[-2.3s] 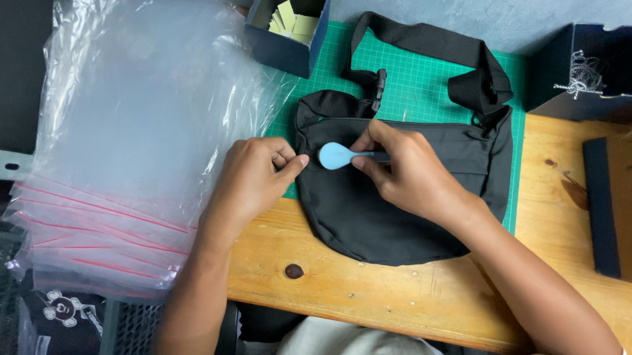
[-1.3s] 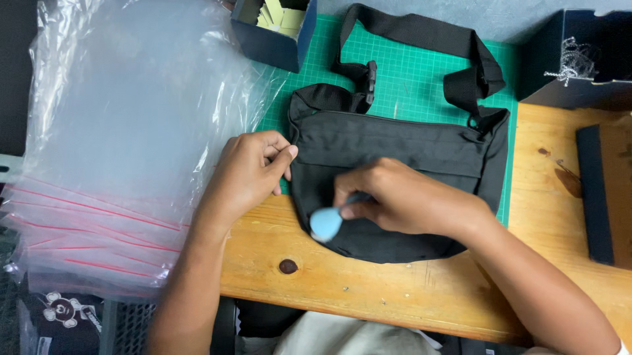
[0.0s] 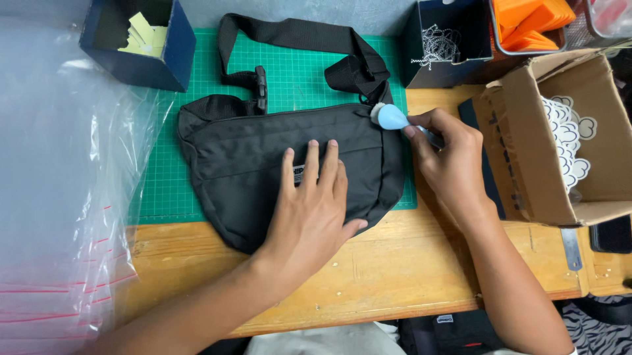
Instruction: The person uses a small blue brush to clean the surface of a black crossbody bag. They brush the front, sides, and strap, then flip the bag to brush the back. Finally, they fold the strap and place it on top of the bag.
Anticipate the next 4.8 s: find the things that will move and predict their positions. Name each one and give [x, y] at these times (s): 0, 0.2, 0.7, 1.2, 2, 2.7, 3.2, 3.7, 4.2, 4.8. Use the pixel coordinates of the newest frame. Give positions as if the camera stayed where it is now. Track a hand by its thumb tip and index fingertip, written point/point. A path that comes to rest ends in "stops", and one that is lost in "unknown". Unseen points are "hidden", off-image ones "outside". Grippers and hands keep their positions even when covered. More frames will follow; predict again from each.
small blue brush: [405, 123] [405, 124] [410, 113] [407, 122] [388, 166] [344, 125] [337, 113] [407, 76] [407, 83] [397, 92]
black crossbody bag: [291, 173] [291, 169] [290, 171] [291, 172] [290, 175] [292, 174] [291, 175] [292, 173] [307, 169] [300, 193]
left hand: [367, 222]/[338, 159] [364, 226]/[328, 146] [392, 214]/[381, 154] [393, 210]/[390, 151] [336, 198]/[352, 159] [330, 222]/[326, 166] [332, 225]/[326, 171] [298, 184]/[288, 171] [215, 138]/[176, 104] [182, 119]/[181, 131]
right hand: [409, 129]/[410, 128] [407, 129]/[412, 131] [416, 117]/[415, 118] [415, 123]/[412, 125] [402, 163]/[396, 167] [351, 132]/[351, 128] [348, 122]/[343, 123] [414, 78]/[417, 80] [414, 89]/[415, 86] [409, 96]/[407, 99]

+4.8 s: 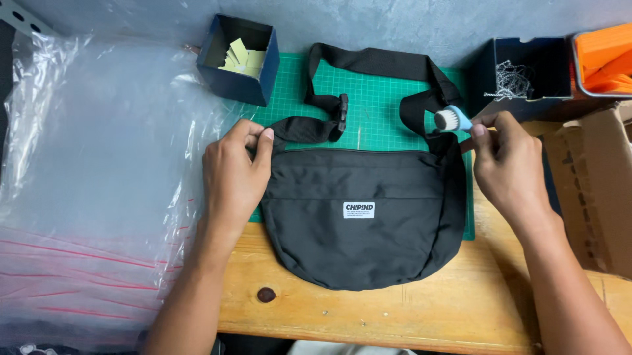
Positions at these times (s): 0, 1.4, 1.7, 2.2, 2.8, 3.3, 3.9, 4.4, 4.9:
small blue brush: [466, 124] [323, 129] [334, 129] [349, 121] [340, 132] [329, 149] [327, 148] [337, 143] [363, 148]
black crossbody bag: [360, 210] [374, 218] [374, 219] [373, 223] [379, 222] [382, 224] [387, 229] [384, 226] [381, 222]
left hand: [267, 132]/[264, 142] [287, 161]/[299, 105] [302, 151]/[294, 104] [299, 152]/[295, 104] [307, 159]/[301, 108] [315, 161]/[308, 107] [326, 171]/[318, 112] [325, 168]/[321, 119] [317, 164]/[313, 113]
right hand: [479, 130]/[476, 132] [329, 133]/[326, 127] [338, 132]/[337, 122] [356, 123]/[356, 114] [344, 134]/[344, 130] [333, 150]/[335, 149] [332, 152]/[333, 149] [342, 148]/[344, 140] [349, 187]/[340, 149]

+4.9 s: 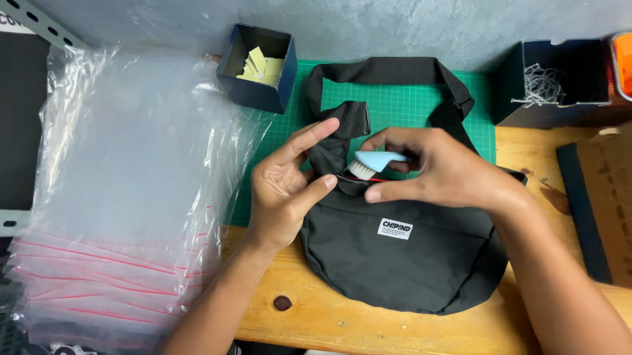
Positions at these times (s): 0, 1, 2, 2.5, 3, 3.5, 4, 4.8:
small blue brush: [383, 158] [395, 134] [394, 144] [389, 157] [397, 127] [380, 155] [384, 153] [397, 127]
black crossbody bag: [403, 237] [421, 243] [427, 245] [426, 246] [423, 247] [417, 246] [411, 246] [406, 251]
left hand: [337, 175]/[333, 124] [351, 185]/[357, 149] [363, 187]/[360, 137] [361, 187]/[355, 134] [357, 184]/[346, 131] [353, 183]/[342, 127] [326, 164]/[342, 127] [340, 164]/[334, 169]
right hand: [368, 198]/[359, 158] [364, 133]/[382, 156] [368, 150]/[373, 159] [377, 154]/[361, 150] [404, 115]/[400, 145] [375, 166]/[384, 175] [372, 202]/[376, 169] [368, 146]/[377, 140]

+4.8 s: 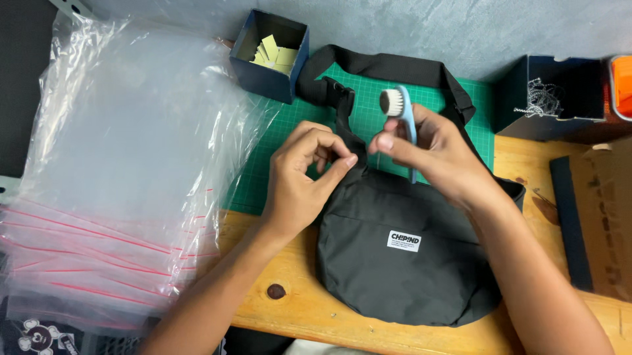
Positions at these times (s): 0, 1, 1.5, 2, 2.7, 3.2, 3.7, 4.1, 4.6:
small blue brush: [408, 123] [377, 177] [389, 153] [417, 119] [514, 180] [437, 223] [472, 206] [435, 241] [424, 239]
black crossbody bag: [409, 243] [409, 235] [413, 235] [417, 233] [373, 220] [329, 222] [334, 220] [328, 217] [325, 213]
left hand: [350, 153]/[344, 158] [374, 190]/[358, 121] [376, 191]/[354, 116] [376, 183]/[365, 118] [363, 167]/[379, 142] [433, 242]/[403, 229] [410, 216]/[394, 228] [405, 206]/[393, 219] [402, 197]/[389, 217]
right hand: [377, 140]/[386, 135] [368, 179]/[376, 186] [384, 154]/[396, 156] [414, 116]/[428, 123] [499, 186]/[492, 178] [418, 231]/[426, 239] [497, 206]/[454, 209] [433, 247]/[443, 256] [422, 252]/[441, 260]

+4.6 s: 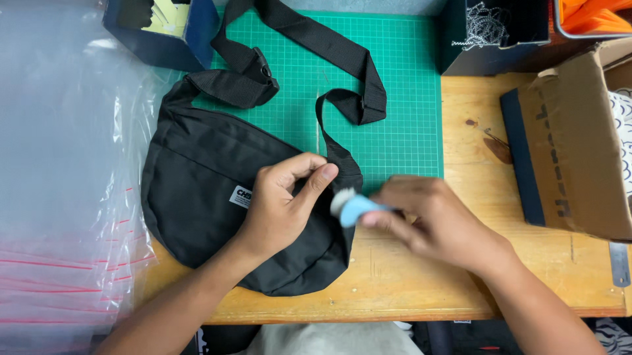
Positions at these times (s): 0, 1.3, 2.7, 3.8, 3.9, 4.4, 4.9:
small blue brush: [364, 207] [419, 146] [393, 161] [247, 218] [282, 248] [410, 158] [353, 161]
black crossbody bag: [249, 198] [284, 195] [325, 190] [323, 189] [322, 190] [329, 178] [327, 178]
left hand: [331, 166]/[324, 189] [306, 152]/[316, 136] [229, 128]/[221, 131] [231, 147]/[216, 134] [233, 147]/[218, 134] [243, 146]/[223, 132] [243, 145]/[224, 131]
right hand: [362, 222]/[386, 226] [392, 159]/[403, 147] [413, 173]/[386, 164] [257, 219]/[245, 222] [294, 248]/[278, 252] [419, 170]/[405, 148] [363, 175]/[347, 148]

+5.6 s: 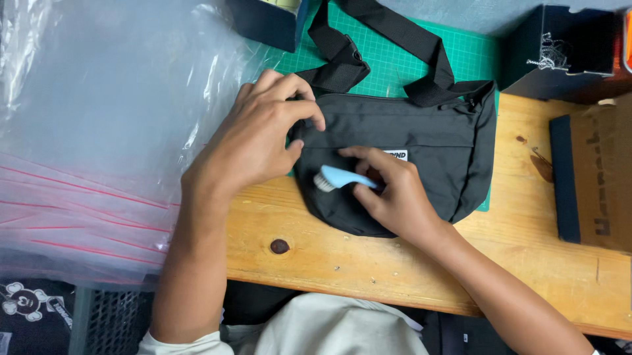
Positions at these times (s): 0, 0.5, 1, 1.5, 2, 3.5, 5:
small blue brush: [347, 178] [339, 209] [341, 229] [331, 220] [324, 223] [422, 69] [425, 72]
black crossbody bag: [393, 160] [390, 161] [388, 161] [390, 160] [390, 159] [426, 149] [428, 155]
left hand: [298, 143]/[318, 133] [304, 181]/[307, 162] [303, 173]/[313, 167] [303, 167]/[314, 166] [304, 163]/[316, 164] [398, 159]/[385, 159] [389, 159]/[362, 119]
right hand: [362, 187]/[341, 155] [340, 208]/[329, 203] [343, 222]/[332, 225] [329, 212]/[326, 217] [320, 218]/[313, 220] [402, 83]/[396, 94] [423, 74]/[433, 82]

